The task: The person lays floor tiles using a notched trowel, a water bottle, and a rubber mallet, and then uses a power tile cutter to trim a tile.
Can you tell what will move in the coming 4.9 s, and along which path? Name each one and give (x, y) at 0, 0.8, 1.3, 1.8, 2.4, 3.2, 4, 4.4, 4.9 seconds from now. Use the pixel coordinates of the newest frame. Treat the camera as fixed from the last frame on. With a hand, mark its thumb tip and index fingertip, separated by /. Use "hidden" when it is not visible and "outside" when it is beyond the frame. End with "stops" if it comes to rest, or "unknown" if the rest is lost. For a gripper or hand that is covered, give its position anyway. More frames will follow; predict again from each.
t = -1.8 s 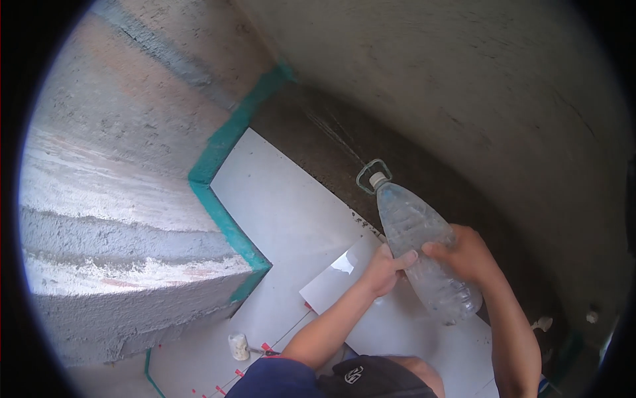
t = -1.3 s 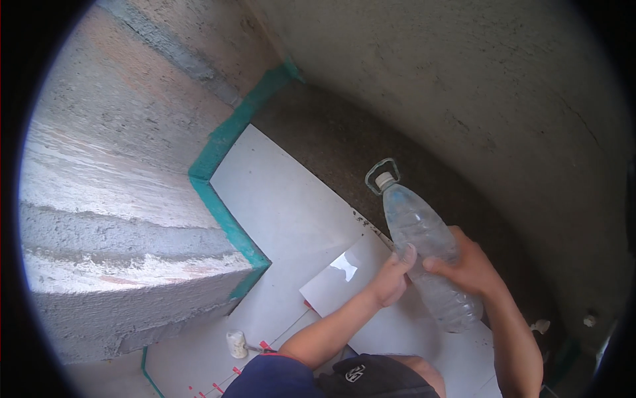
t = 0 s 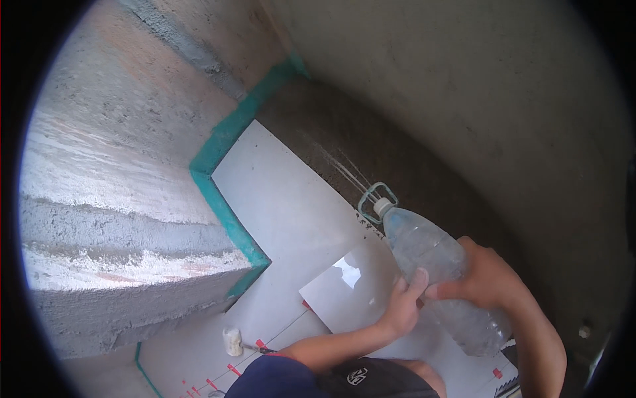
clear plastic water bottle: (445, 279) (442, 241) (421, 249) (453, 268) (518, 374) outside hidden hidden outside
left hand: (419, 267)/(432, 268) (414, 227)/(426, 226) (386, 237)/(404, 244) (430, 263)/(443, 274) (420, 303)/(418, 306) (420, 307)/(410, 305) (415, 311)/(406, 303) (415, 313)/(407, 308) (407, 316)/(402, 312)
right hand: (435, 295)/(457, 258) (432, 254)/(451, 220) (414, 258)/(436, 225) (450, 282)/(469, 249) (511, 385)/(535, 362) outside unknown

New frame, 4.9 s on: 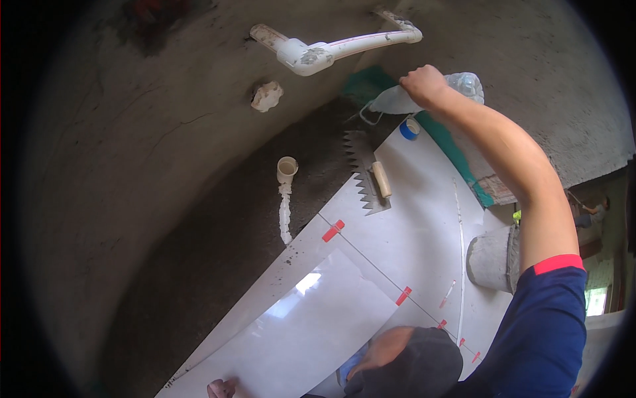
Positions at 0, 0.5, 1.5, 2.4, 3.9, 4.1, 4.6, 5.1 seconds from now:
clear plastic water bottle: (429, 96) (410, 87) (388, 112) (446, 85) (475, 66) (473, 72) (438, 82) (420, 101)
notched trowel with wooden handle: (368, 172) (368, 172) (368, 172) (368, 172) (367, 171) (366, 173) (322, 233) (295, 255)
left hand: (220, 385)/(222, 381) (219, 388)/(223, 384) (218, 388)/(220, 383) (218, 386)/(222, 381) (381, 179)/(375, 182) (382, 178)/(380, 181) (329, 266)/(324, 255) (299, 285)/(294, 274)
right hand: (414, 89)/(414, 91) (408, 84)/(408, 86) (385, 106)/(377, 102) (430, 88)/(430, 87) (457, 68)/(461, 70) (455, 72)/(459, 73) (424, 84)/(427, 85) (407, 99)/(406, 98)

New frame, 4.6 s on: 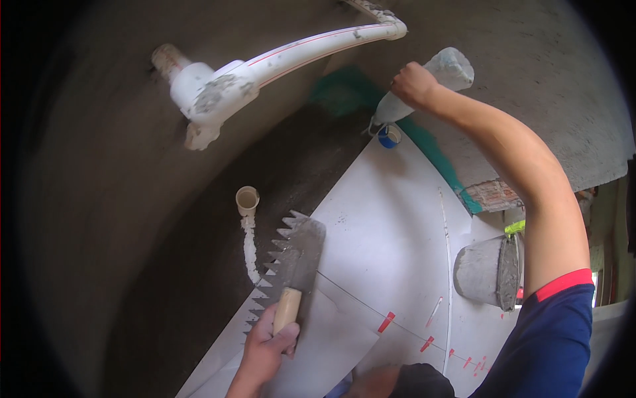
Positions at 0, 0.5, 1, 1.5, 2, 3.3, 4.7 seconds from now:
clear plastic water bottle: (423, 86) (403, 114) (414, 93) (440, 90) (406, 122) (432, 247) (426, 249)
notched trowel with wooden handle: (288, 281) (259, 315) (261, 340) (267, 351) (270, 349) (321, 296) (376, 283)
large glossy white rectangular tile: (303, 363) (303, 363) (303, 363) (303, 363) (303, 363) (303, 363) (261, 388)
left hand: (296, 323)/(292, 305) (268, 341)/(263, 324) (270, 352)/(265, 333) (272, 359)/(268, 347) (274, 360)/(271, 347) (353, 321)/(336, 300) outside
right hand: (407, 88)/(411, 89) (387, 109)/(384, 107) (392, 90)/(396, 91) (417, 80)/(419, 83) (389, 112)/(392, 114) (422, 239)/(425, 238) (347, 313)/(363, 304)

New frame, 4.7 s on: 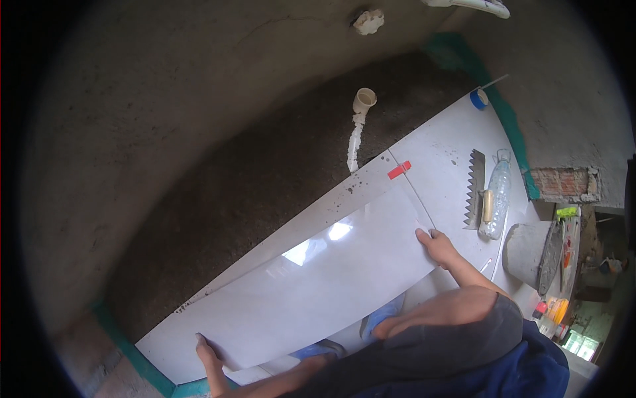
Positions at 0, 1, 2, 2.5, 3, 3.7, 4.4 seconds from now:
large glossy white rectangular tile: (318, 284) (265, 190) (272, 187) (272, 188) (263, 190) (258, 188) (254, 187)
left hand: (196, 334)/(209, 335) (154, 278)/(164, 275) (155, 266)/(154, 268) (156, 263)/(156, 267) (181, 266)/(173, 273) (186, 271)/(169, 273) (176, 368)/(172, 367)
right hand: (419, 232)/(430, 234) (369, 132)/(370, 136) (368, 139)/(375, 134) (367, 144)/(378, 134) (378, 140)/(386, 130) (380, 136)/(386, 127) (357, 155)/(358, 145)

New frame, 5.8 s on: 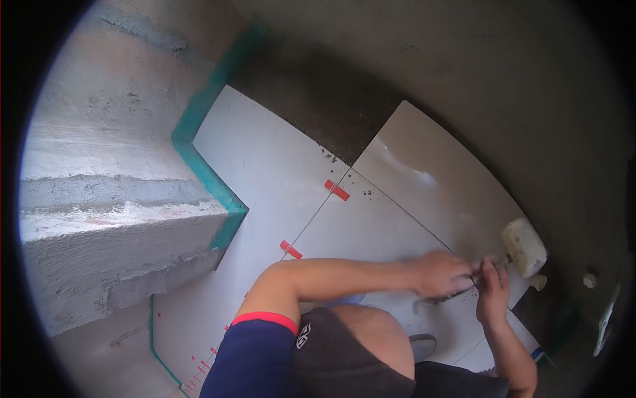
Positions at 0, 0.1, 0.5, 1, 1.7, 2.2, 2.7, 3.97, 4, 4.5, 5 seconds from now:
white-headed rubber mallet: (515, 253) (508, 250) (474, 215) (463, 192) (478, 206) (527, 249) (533, 262) (538, 279) (538, 280) (537, 285) (532, 288)
left hand: (455, 281)/(464, 250) (434, 245)/(439, 206) (415, 216)/(411, 171) (413, 214)/(409, 170) (407, 215)/(409, 169) (404, 211)/(410, 167) (399, 207)/(405, 164) (464, 265)/(489, 231) stops
right hand: (487, 261)/(482, 256) (493, 263)/(487, 263) (478, 246)/(480, 237) (459, 223)/(462, 212) (462, 233)/(466, 220) (500, 262)/(505, 253) (507, 266)/(512, 257) (513, 283)/(517, 274) (513, 284)/(518, 274) (512, 290)/(517, 282) (508, 295)/(513, 286)

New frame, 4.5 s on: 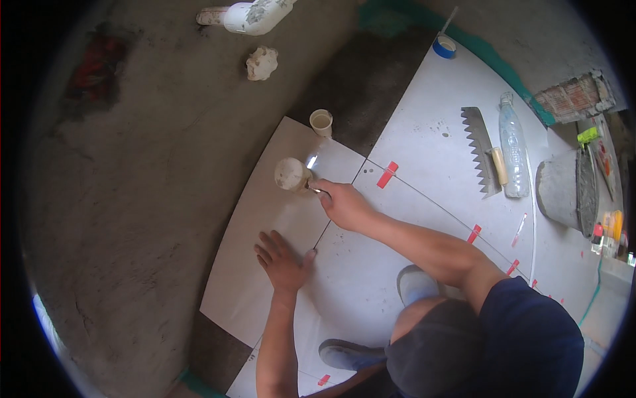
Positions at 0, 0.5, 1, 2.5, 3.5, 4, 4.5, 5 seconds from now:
white-headed rubber mallet: (297, 178) (302, 187) (308, 187) (254, 292) (233, 296) (230, 294) (245, 286) (244, 305)
left hand: (312, 252)/(273, 234) (310, 252)/(272, 233) (279, 293)/(259, 270) (277, 311)/(244, 312) (274, 312)/(241, 312) unknown
right hand: (324, 195)/(315, 185) (329, 203)/(320, 191) (335, 204)/(325, 193) (278, 290)/(267, 286) (248, 296)/(241, 292) (246, 293)/(238, 289) (262, 286)/(252, 283) (260, 302)/(252, 300)

